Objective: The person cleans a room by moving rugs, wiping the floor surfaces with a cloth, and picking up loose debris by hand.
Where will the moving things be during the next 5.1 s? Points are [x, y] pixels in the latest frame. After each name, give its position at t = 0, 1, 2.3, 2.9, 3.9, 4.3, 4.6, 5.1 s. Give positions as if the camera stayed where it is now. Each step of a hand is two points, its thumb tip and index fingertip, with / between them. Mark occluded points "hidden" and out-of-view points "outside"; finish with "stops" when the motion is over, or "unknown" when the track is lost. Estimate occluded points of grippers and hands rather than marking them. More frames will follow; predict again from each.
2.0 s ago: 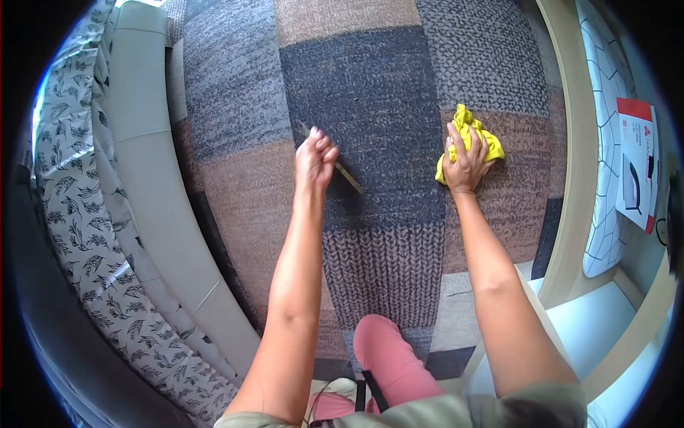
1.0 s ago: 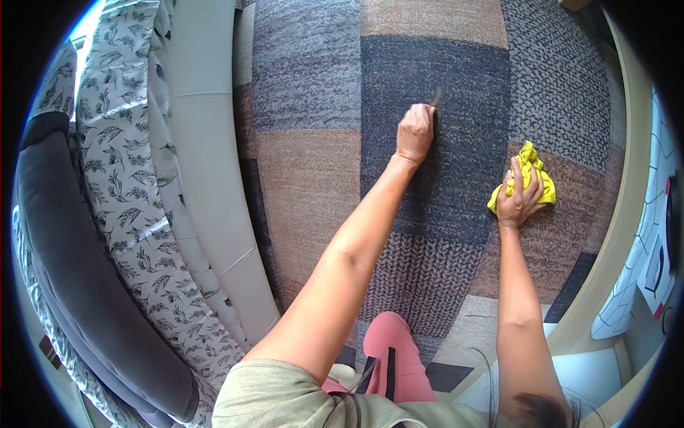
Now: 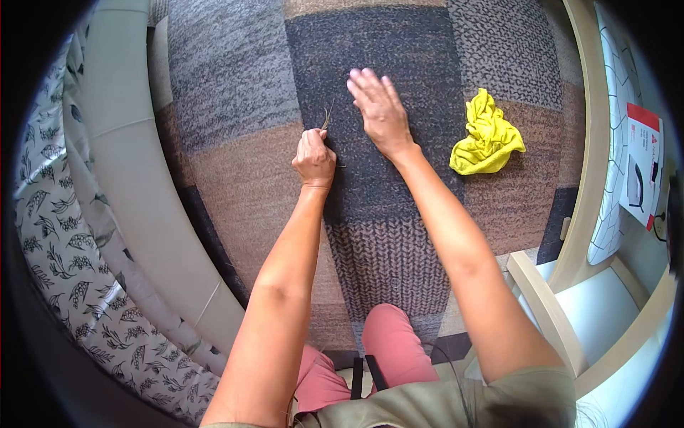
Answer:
thin dry twigs: [324, 129] [336, 211] [323, 167] [323, 165] [329, 166] stops
left hand: [321, 129]/[320, 134] [340, 202]/[351, 216] [325, 164]/[326, 169] stops
right hand: [373, 96]/[359, 78] [345, 256]/[347, 245] [419, 249]/[472, 232] [420, 248]/[472, 231] [436, 232]/[461, 213] [437, 48]/[441, 43] stops

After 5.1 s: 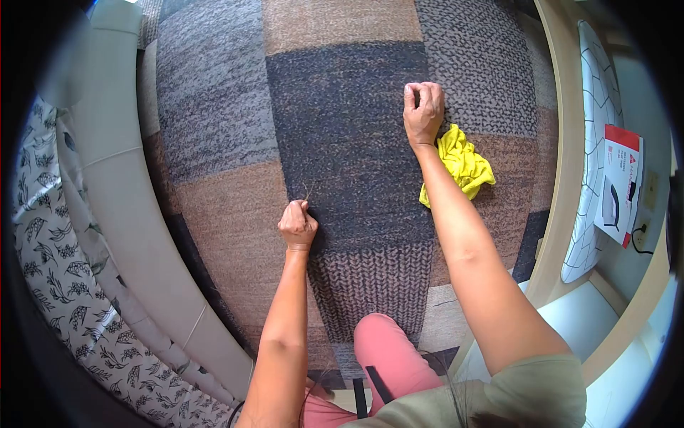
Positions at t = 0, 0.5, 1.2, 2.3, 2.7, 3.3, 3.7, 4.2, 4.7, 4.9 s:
thin dry twigs: [306, 199] [305, 200] [306, 199] [273, 365] hidden hidden hidden hidden hidden hidden
left hand: [302, 199]/[302, 204] [301, 199]/[302, 204] [300, 200]/[301, 204] [277, 361]/[286, 370] [260, 364]/[267, 368] [271, 363]/[274, 362] [277, 387]/[275, 386] [282, 386]/[284, 382] [292, 394]/[296, 391] [297, 397]/[302, 395]
right hand: [408, 84]/[413, 85] [407, 85]/[413, 85] [404, 84]/[410, 85] [295, 409]/[292, 406] outside outside outside outside [274, 394]/[270, 390] [306, 395]/[291, 402]

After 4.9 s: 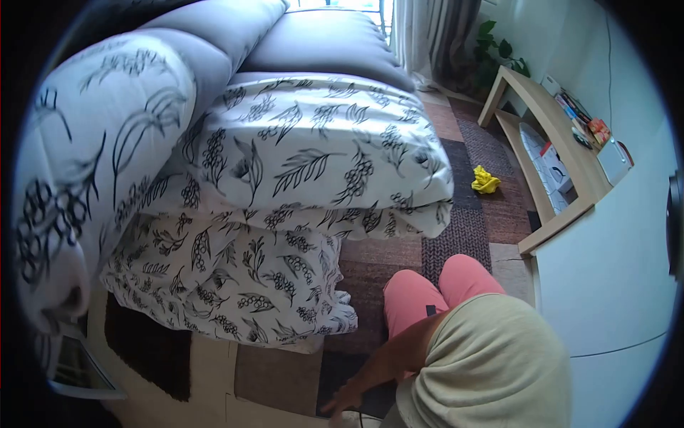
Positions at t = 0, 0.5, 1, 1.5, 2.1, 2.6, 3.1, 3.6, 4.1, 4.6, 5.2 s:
yellow cleaning cloth: [485, 181] [485, 181] [485, 181] [485, 181] [485, 181] [485, 181] [485, 181] [485, 181] [483, 178] [460, 137] [459, 136]
thin dry twigs: hidden hidden hidden hidden [391, 251] [373, 282] [447, 157] [468, 131] [435, 140] [386, 126] [381, 116]
cream slipper: [353, 421] [372, 406] [369, 293] [521, 224] [509, 173] [383, 306] [445, 164] hidden hidden hidden hidden
left hand: [352, 390]/[358, 391] [363, 396]/[371, 398] [329, 373]/[332, 386] [363, 294]/[358, 312] [393, 251]/[391, 268] [371, 281]/[376, 293] [448, 157]/[450, 165] [469, 130]/[468, 135] [429, 130]/[430, 132] [388, 124]/[387, 131] [382, 115]/[382, 119]
right hand: [357, 404]/[326, 414] [361, 403]/[335, 398] [363, 270]/[377, 273] [532, 235]/[535, 217] [483, 221]/[476, 210] [348, 320]/[335, 316] [475, 182]/[478, 163] [486, 197]/[483, 174] [469, 173]/[477, 174] [454, 134]/[458, 131] [452, 133]/[457, 132]

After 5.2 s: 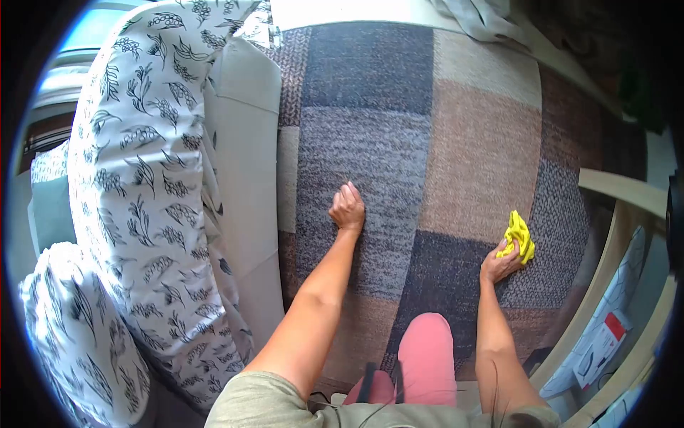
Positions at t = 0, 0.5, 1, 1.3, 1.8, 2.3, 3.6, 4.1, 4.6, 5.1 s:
yellow cleaning cloth: [518, 238] [361, 93] [418, 41] [432, 37] [302, 60] [328, 40] [344, 143] [365, 78] stops
thin dry twigs: [347, 184] [349, 184] [349, 184] [337, 152] [341, 141] [339, 139] [316, 203] [309, 212] [309, 204] [310, 204]
left hand: [350, 180]/[349, 193] [348, 180]/[349, 193] [350, 180]/[350, 193] [343, 151]/[343, 162] [341, 136]/[344, 149] [339, 135]/[342, 147] [287, 187]/[292, 193] [283, 195]/[287, 200] [281, 189]/[289, 194] [291, 169]/[295, 170]
right hand: [505, 237]/[517, 237] [363, 98]/[369, 88] [416, 47]/[417, 36] [420, 42]/[423, 31] [300, 72]/[285, 70] [322, 48]/[310, 42] [345, 155]/[334, 142] [285, 71]/[287, 63] [289, 74]/[291, 71] [305, 176]/[307, 171]

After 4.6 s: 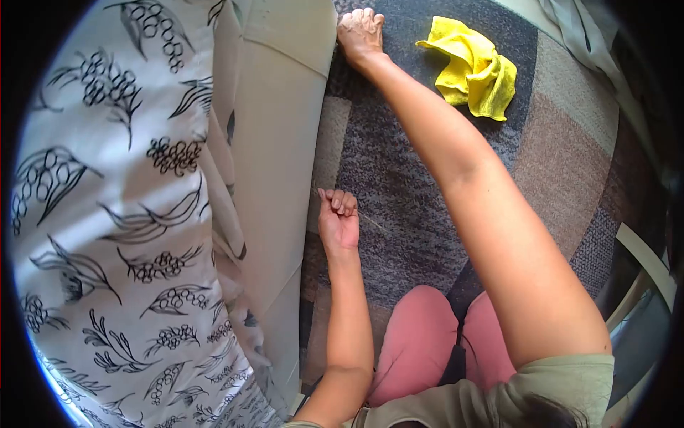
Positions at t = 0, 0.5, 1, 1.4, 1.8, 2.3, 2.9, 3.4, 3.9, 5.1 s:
yellow cleaning cloth: [471, 67] [471, 67] [471, 67] [471, 67] [471, 67] [403, 120] [456, 118] [456, 118] [456, 118] [311, 210]
thin dry twigs: [356, 213] [356, 211] [356, 210] [360, 214] [364, 219] [357, 262] [358, 264] [359, 266] [375, 244] [359, 280]
left hand: [317, 186]/[329, 195] [335, 160]/[343, 165] [320, 188]/[320, 197] [312, 186]/[318, 193] [329, 185]/[331, 209] [322, 232]/[326, 254] unknown
right hand: [346, 24]/[348, 22] [364, 183]/[368, 175] [324, 96]/[328, 88] [325, 151]/[330, 148] [444, 101]/[453, 63] [402, 149]/[410, 121] [363, 227]/[361, 197] [382, 220]/[375, 212] [385, 204]/[384, 202] [318, 187]/[310, 167]

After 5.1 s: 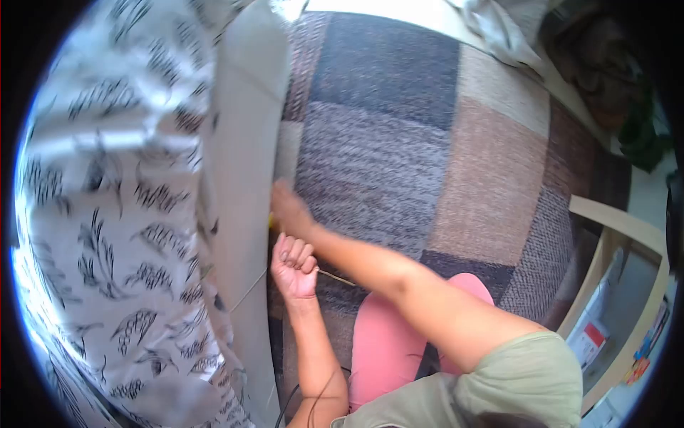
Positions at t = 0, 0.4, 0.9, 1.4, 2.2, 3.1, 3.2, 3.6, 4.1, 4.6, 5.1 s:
yellow cleaning cloth: [273, 220] [454, 82] [525, 81] [571, 115] [465, 188] [566, 215] [555, 194] [371, 18] [350, 23] outside outside
thin dry twigs: [318, 271] [367, 171] [378, 74] [369, 77] [372, 76] [379, 71] [369, 71] [413, 26] hidden hidden hidden
left hand: [281, 232]/[282, 254] [339, 126]/[338, 148] [385, 75]/[383, 88] [382, 79]/[375, 88] [386, 79]/[374, 91] [390, 78]/[383, 84] [382, 71]/[375, 82] outside/[380, 1] unknown
right hand: [277, 200]/[270, 182] [472, 107]/[471, 90] [515, 92]/[526, 82] [565, 127]/[569, 112] [460, 204]/[461, 194] [552, 202]/[563, 200] [539, 186]/[554, 176] [356, 37]/[359, 23] [340, 45]/[329, 29] outside [218, 14]/[214, 2]

